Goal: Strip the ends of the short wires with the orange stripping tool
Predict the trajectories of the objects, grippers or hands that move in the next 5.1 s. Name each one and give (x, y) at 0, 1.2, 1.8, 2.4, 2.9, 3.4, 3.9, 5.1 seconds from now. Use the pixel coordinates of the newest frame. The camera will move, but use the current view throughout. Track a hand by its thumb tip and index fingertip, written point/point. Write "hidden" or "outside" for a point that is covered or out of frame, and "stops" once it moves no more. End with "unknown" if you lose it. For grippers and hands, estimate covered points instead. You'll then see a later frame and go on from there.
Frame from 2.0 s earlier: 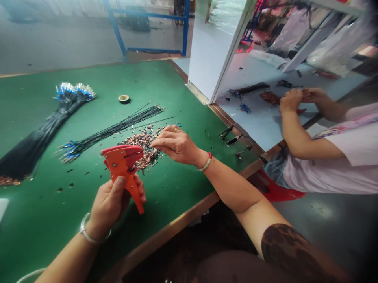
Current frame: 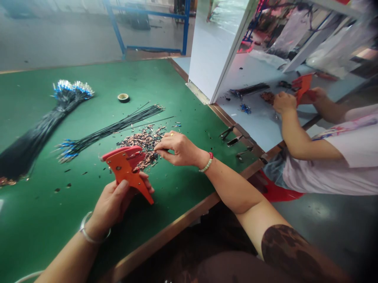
orange wire stripping tool: (124, 167) (126, 167) (129, 170) (127, 167) (128, 167) (148, 185) stops
short black wires: (154, 151) (159, 152) (160, 151) (164, 145) (171, 138) (158, 147) (143, 164) (142, 161)
left hand: (129, 179)/(144, 177) (132, 179)/(142, 182) (132, 180)/(141, 191) (130, 181)/(145, 177) (133, 178)/(146, 179) (142, 181)/(138, 172) (128, 176)/(130, 175) (129, 175)/(126, 164)
right hand: (156, 151)/(155, 154) (161, 150)/(161, 155) (161, 148)/(161, 152) (161, 144)/(160, 148) (167, 135)/(165, 139) (159, 146)/(157, 148) (148, 163)/(151, 163) (148, 161)/(148, 161)

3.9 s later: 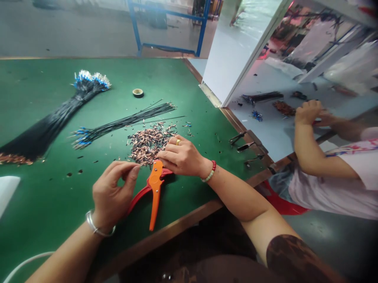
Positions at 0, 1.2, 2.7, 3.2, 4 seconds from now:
orange wire stripping tool: (155, 182) (155, 182) (156, 181) (156, 170) (129, 160)
short black wires: (154, 160) (152, 156) (166, 142) (166, 147) (173, 126)
left hand: (138, 169)/(140, 168) (139, 169)/(137, 158) (159, 194)/(141, 195) (159, 188)/(149, 180) (136, 183)/(151, 171)
right hand: (158, 159)/(160, 159) (158, 157)/(157, 157) (167, 143)/(165, 143) (164, 152)/(164, 152) (178, 131)/(171, 135)

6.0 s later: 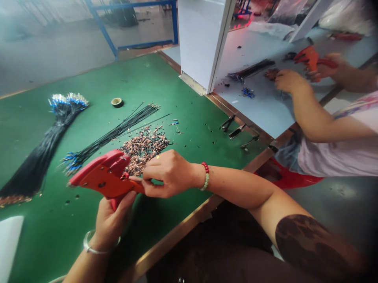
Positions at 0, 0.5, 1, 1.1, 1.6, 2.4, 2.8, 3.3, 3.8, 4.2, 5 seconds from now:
orange wire stripping tool: hidden (111, 181) (110, 180) (111, 180) (114, 181) (55, 176) (95, 169) (115, 173) (119, 174) stops
short black wires: (138, 179) (139, 180) (138, 179) (138, 179) (138, 179) (142, 142) (148, 141) (150, 141) (147, 150) stops
right hand: (141, 182)/(151, 183) (142, 181)/(149, 183) (141, 183)/(148, 183) (140, 183)/(148, 183) (139, 184)/(147, 183) (153, 145)/(140, 142) (154, 144)/(143, 141) (150, 142)/(148, 144) (145, 153)/(144, 153) (146, 154)/(146, 156) (146, 151)/(152, 153)

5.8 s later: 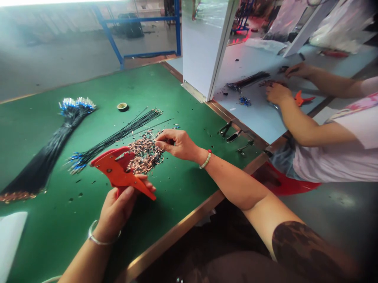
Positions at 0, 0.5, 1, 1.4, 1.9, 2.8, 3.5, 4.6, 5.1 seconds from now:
orange wire stripping tool: (119, 171) (128, 171) (127, 171) (126, 171) (128, 171) (127, 171) (125, 171) (121, 172) (155, 184)
short black wires: (157, 142) (153, 149) (152, 152) (151, 152) (152, 151) (152, 148) (151, 149) (156, 142) (157, 140)
left hand: (135, 184)/(143, 177) (144, 189)/(149, 181) (143, 186)/(149, 183) (141, 185)/(147, 184) (145, 186)/(145, 190) (144, 187)/(150, 181) (139, 184)/(149, 183) (133, 182)/(143, 179) (158, 195)/(151, 203)
right hand: (153, 144)/(156, 146) (151, 151)/(154, 152) (150, 154)/(153, 155) (150, 154)/(153, 156) (151, 152)/(153, 154) (152, 150)/(153, 151) (152, 150)/(152, 151) (155, 144)/(155, 144) (157, 141)/(156, 141)

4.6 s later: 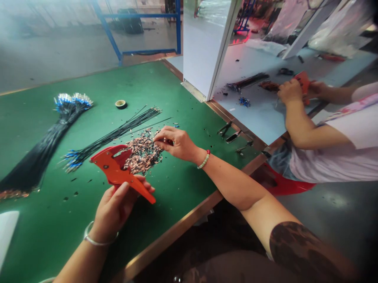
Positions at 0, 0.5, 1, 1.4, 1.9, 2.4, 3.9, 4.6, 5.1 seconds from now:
orange wire stripping tool: (118, 171) (153, 183) (150, 185) (150, 185) (150, 185) (150, 185) (98, 172) (111, 174) (115, 175)
short black wires: (155, 141) (156, 138) (142, 163) (143, 164) (151, 156) (144, 166) (157, 143) (137, 175) (136, 176)
left hand: (131, 181)/(141, 179) (156, 195)/(149, 202) (126, 179)/(123, 172) (126, 178)/(126, 178) (128, 176)/(116, 163) (130, 178)/(132, 177) (128, 182)/(133, 176) (139, 187)/(134, 179) (143, 188)/(139, 186)
right hand: (154, 143)/(154, 143) (156, 140)/(155, 140) (146, 162)/(146, 162) (146, 162)/(148, 162) (150, 155)/(152, 156) (146, 165)/(150, 165) (154, 143)/(159, 148) (138, 175)/(147, 176) (137, 178)/(143, 177)

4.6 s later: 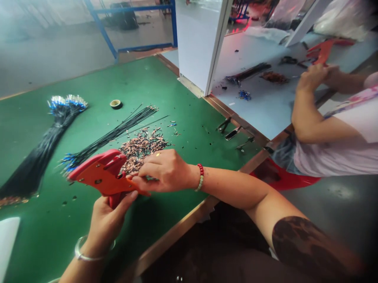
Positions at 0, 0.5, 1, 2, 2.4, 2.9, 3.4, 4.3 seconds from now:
left hand: (136, 190)/(132, 182) (140, 191)/(137, 188) (139, 188)/(136, 185) (136, 185)/(133, 188) (137, 185)/(133, 190) (137, 185)/(132, 193) (137, 185)/(127, 198) (138, 184)/(127, 200)
right hand: (133, 179)/(144, 179) (132, 181)/(139, 180) stops

